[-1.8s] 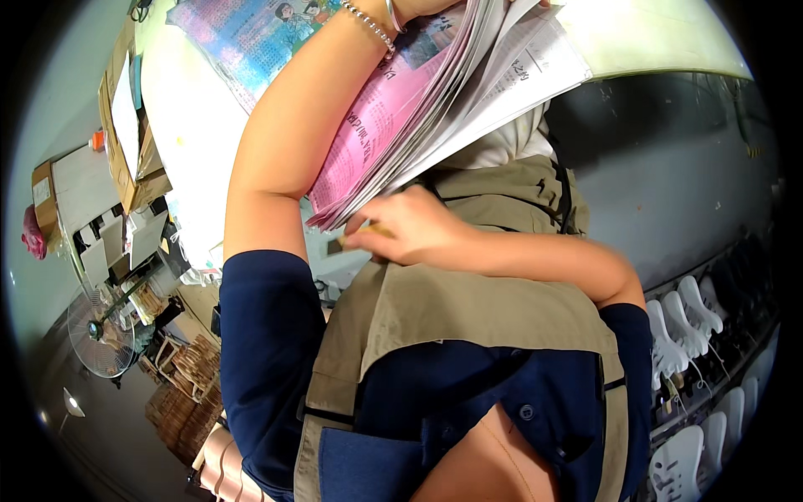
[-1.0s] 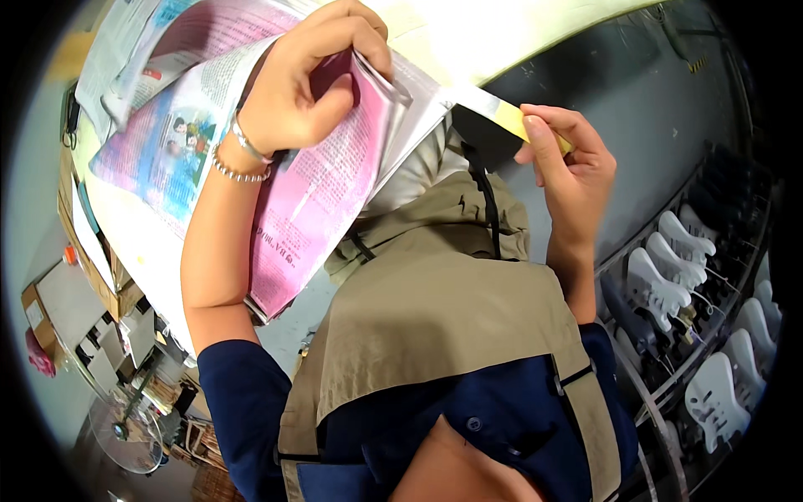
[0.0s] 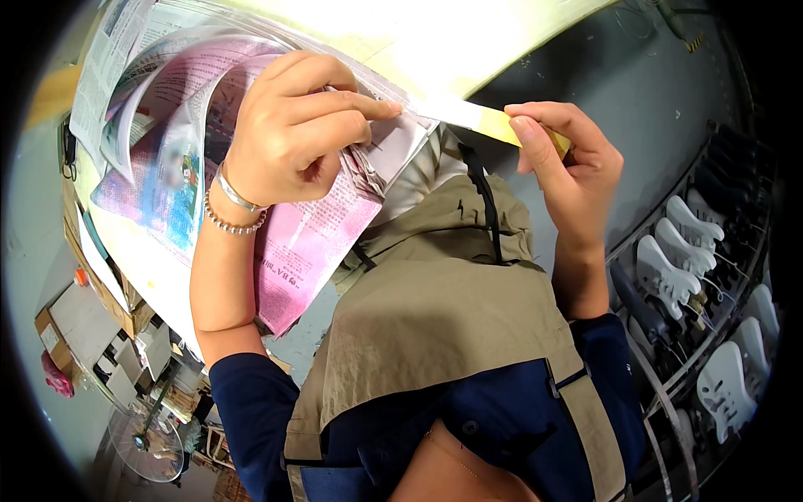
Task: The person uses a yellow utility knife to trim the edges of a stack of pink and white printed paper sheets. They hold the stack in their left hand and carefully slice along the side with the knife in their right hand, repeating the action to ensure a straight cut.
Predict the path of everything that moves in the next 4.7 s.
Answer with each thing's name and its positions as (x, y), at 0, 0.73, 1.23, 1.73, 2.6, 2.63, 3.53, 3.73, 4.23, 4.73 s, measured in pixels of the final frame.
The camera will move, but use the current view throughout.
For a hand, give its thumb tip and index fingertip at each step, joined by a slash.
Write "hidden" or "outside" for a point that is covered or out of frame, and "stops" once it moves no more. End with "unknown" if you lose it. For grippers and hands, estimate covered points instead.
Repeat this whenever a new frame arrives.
yellow utility knife: (492, 123) (481, 99) (465, 110) (459, 113) (464, 110) (462, 111) (350, 256) (310, 305) (452, 193) (481, 139)
stack of pink and white printed paper sheets: (319, 211) (321, 211) (321, 210) (313, 209) (316, 208) (317, 208) (292, 215) (274, 220) (287, 208) (314, 213)
left hand: (338, 148)/(339, 135) (329, 137)/(346, 137) (344, 149)/(349, 130) (331, 113)/(358, 123) (334, 118)/(366, 119) (335, 121)/(367, 117) (326, 80)/(323, 89) (308, 61)/(298, 79) (308, 100)/(298, 110) (333, 137)/(332, 133)
right hand: (514, 120)/(508, 111) (482, 77)/(488, 83) (459, 91)/(465, 101) (457, 93)/(461, 100) (462, 88)/(459, 92) (461, 90)/(458, 93) (348, 249)/(352, 247) (310, 304)/(313, 301) (470, 185)/(463, 178) (499, 135)/(495, 125)

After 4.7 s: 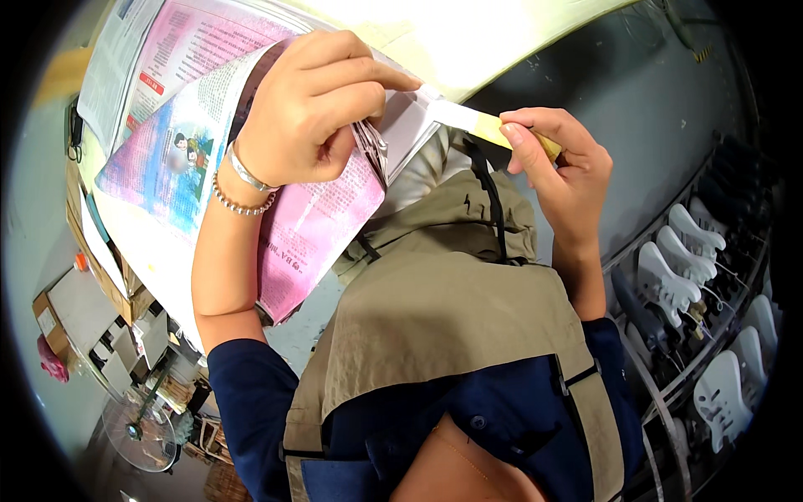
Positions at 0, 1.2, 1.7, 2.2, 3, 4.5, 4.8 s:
yellow utility knife: (491, 129) (495, 122) (495, 121) (489, 105) (459, 121) (495, 115) (492, 114)
left hand: (344, 121)/(344, 116) (349, 129)/(345, 124) (334, 123)/(349, 119) (330, 123)/(347, 120) (374, 155)/(347, 113) (378, 188)/(350, 115) (380, 194)/(354, 113)
right hand: (508, 126)/(505, 116) (512, 118)/(509, 109) (513, 118)/(509, 109) (497, 91)/(503, 82) (456, 104)/(460, 114) (525, 119)/(517, 105) (521, 116)/(513, 105)

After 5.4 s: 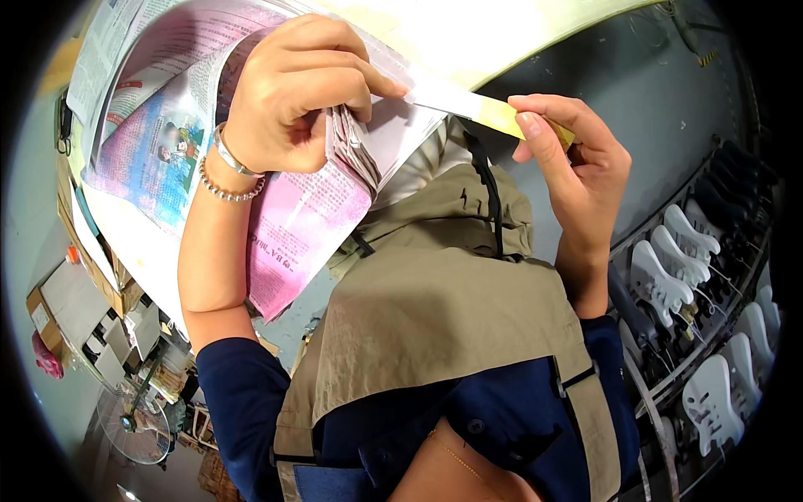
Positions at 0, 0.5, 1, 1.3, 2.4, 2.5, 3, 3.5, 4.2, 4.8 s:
yellow utility knife: (494, 114) (499, 108) (500, 112) (499, 112) (486, 72) (470, 77) (453, 106) (449, 107) (330, 258) (441, 190)
stack of pink and white printed paper sheets: (314, 186) (315, 186) (316, 186) (315, 186) (315, 185) (314, 184) (306, 193) (311, 184) (270, 197) (284, 188)
left hand: (369, 156)/(345, 106) (364, 157)/(346, 107) (328, 111)/(347, 108) (340, 124)/(347, 108) (379, 171)/(351, 104) (382, 169)/(353, 103) (371, 186)/(345, 100) (344, 110)/(365, 92) (325, 27)/(328, 56) (319, 50)/(319, 72)
right hand: (521, 117)/(513, 100) (528, 111)/(523, 98) (529, 115)/(523, 102) (530, 115)/(523, 102) (492, 49)/(483, 59) (467, 54)/(465, 70) (457, 86)/(451, 95) (451, 88)/(440, 96) (335, 250)/(337, 249) (464, 186)/(453, 175)

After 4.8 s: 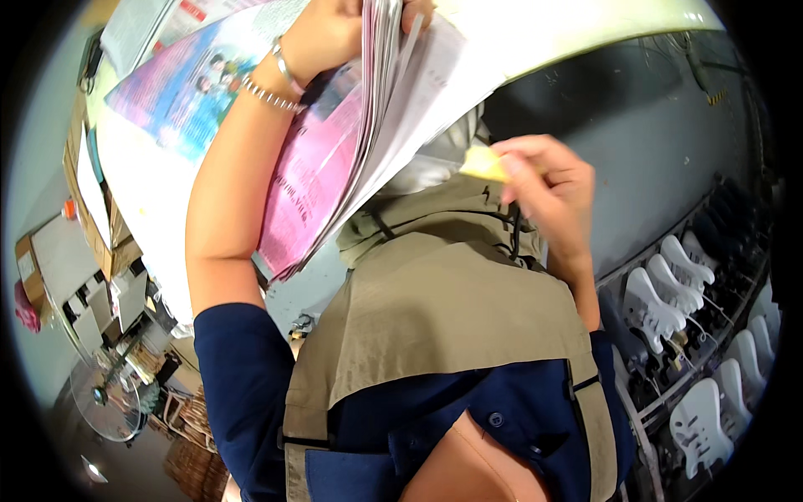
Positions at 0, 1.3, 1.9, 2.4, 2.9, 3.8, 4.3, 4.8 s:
yellow utility knife: (482, 163) (536, 107) (538, 111) (536, 109) (536, 110) (533, 109) (555, 83) (530, 68)
stack of pink and white printed paper sheets: (339, 128) (378, 131) stops
left hand: (412, 9)/(394, 34) (430, 107)/(407, 65) (425, 99)/(405, 69) (424, 95)/(411, 71) (428, 97)/(410, 69) (427, 102)/(411, 72) (424, 109)/(413, 70) (429, 109)/(418, 66)
right hand: (504, 161)/(493, 151) (563, 115)/(559, 103) (559, 115)/(554, 107) (557, 111)/(551, 103) (556, 112)/(550, 104) (551, 110)/(546, 102) (575, 76)/(565, 74) (533, 50)/(530, 64)

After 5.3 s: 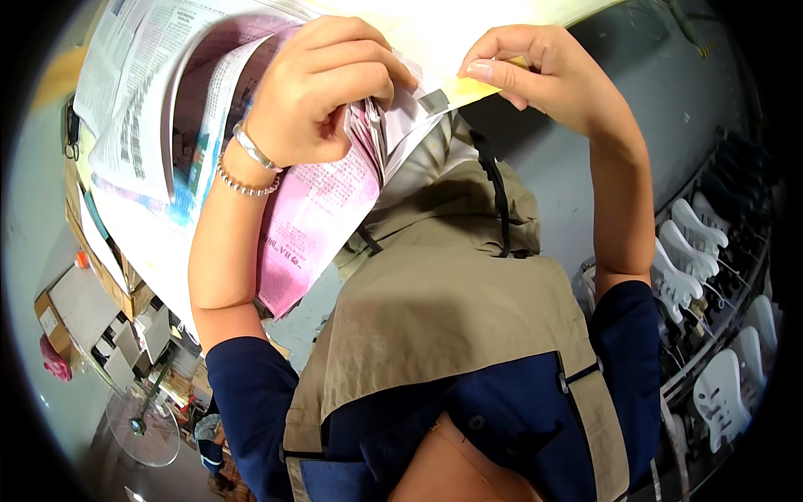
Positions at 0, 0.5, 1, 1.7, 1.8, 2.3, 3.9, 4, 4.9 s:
yellow utility knife: (464, 90) (463, 88) (463, 101) (334, 253) (315, 280) (444, 199) (505, 100) (505, 98) (476, 83)
stack of pink and white printed paper sheets: (320, 182) (318, 181) (318, 183) (279, 197) (276, 199) (287, 192) (324, 184) stops
left hand: (340, 101)/(371, 94) (387, 119)/(383, 93) (384, 125)/(382, 92) (288, 29)/(319, 48) (275, 27)/(308, 41) (306, 86)/(308, 85) (373, 146)/(362, 110) (373, 146)/(364, 110) (391, 141)/(374, 101)
right hand: (469, 71)/(467, 77) (466, 66)/(463, 75) (466, 81)/(462, 89) (337, 245)/(339, 243) (321, 277)/(326, 274) (463, 191)/(454, 184) (529, 94)/(522, 89) (528, 90)/(520, 86) (475, 63)/(476, 74)

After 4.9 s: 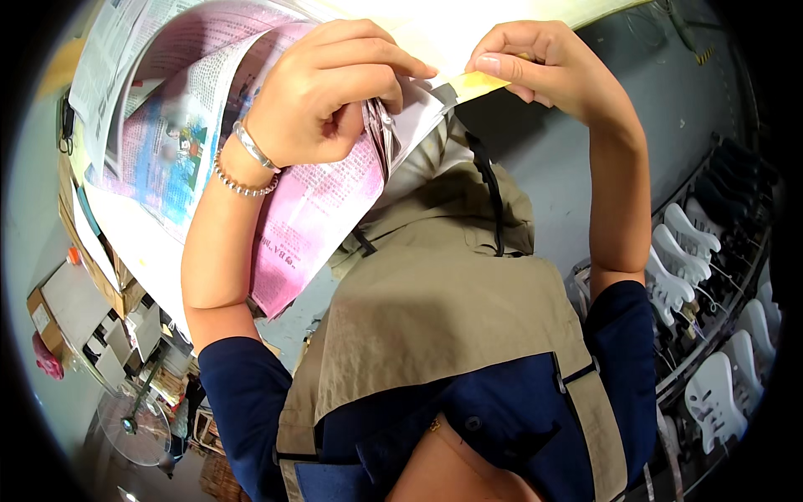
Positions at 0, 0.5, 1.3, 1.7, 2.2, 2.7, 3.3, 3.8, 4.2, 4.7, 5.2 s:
yellow utility knife: (474, 85) (382, 191) (457, 179) (511, 120) (498, 125) (511, 115) (506, 115) (516, 104) (507, 90) (462, 82) (449, 111)
stack of pink and white printed paper sheets: (317, 181) (292, 185) (288, 182) (315, 175) (314, 178) (317, 180) (319, 185) (319, 183) (318, 184) (319, 181) (313, 180)
left hand: (389, 141)/(372, 101) (360, 80)/(344, 81) (334, 67)/(321, 75) (374, 131)/(350, 104) (376, 141)/(345, 107) (385, 149)/(354, 104) (361, 123)/(347, 106) (369, 138)/(349, 105) (372, 132)/(356, 105) (374, 129)/(369, 102) (377, 120)/(378, 96)
right hand: (474, 65)/(474, 77) (386, 180)/(390, 184) (474, 173)/(465, 167) (534, 118)/(528, 111) (522, 123)/(515, 114) (530, 115)/(526, 109) (531, 118)/(525, 110) (535, 100)/(531, 95) (524, 74)/(519, 74) (466, 61)/(462, 73) (443, 97)/(449, 103)

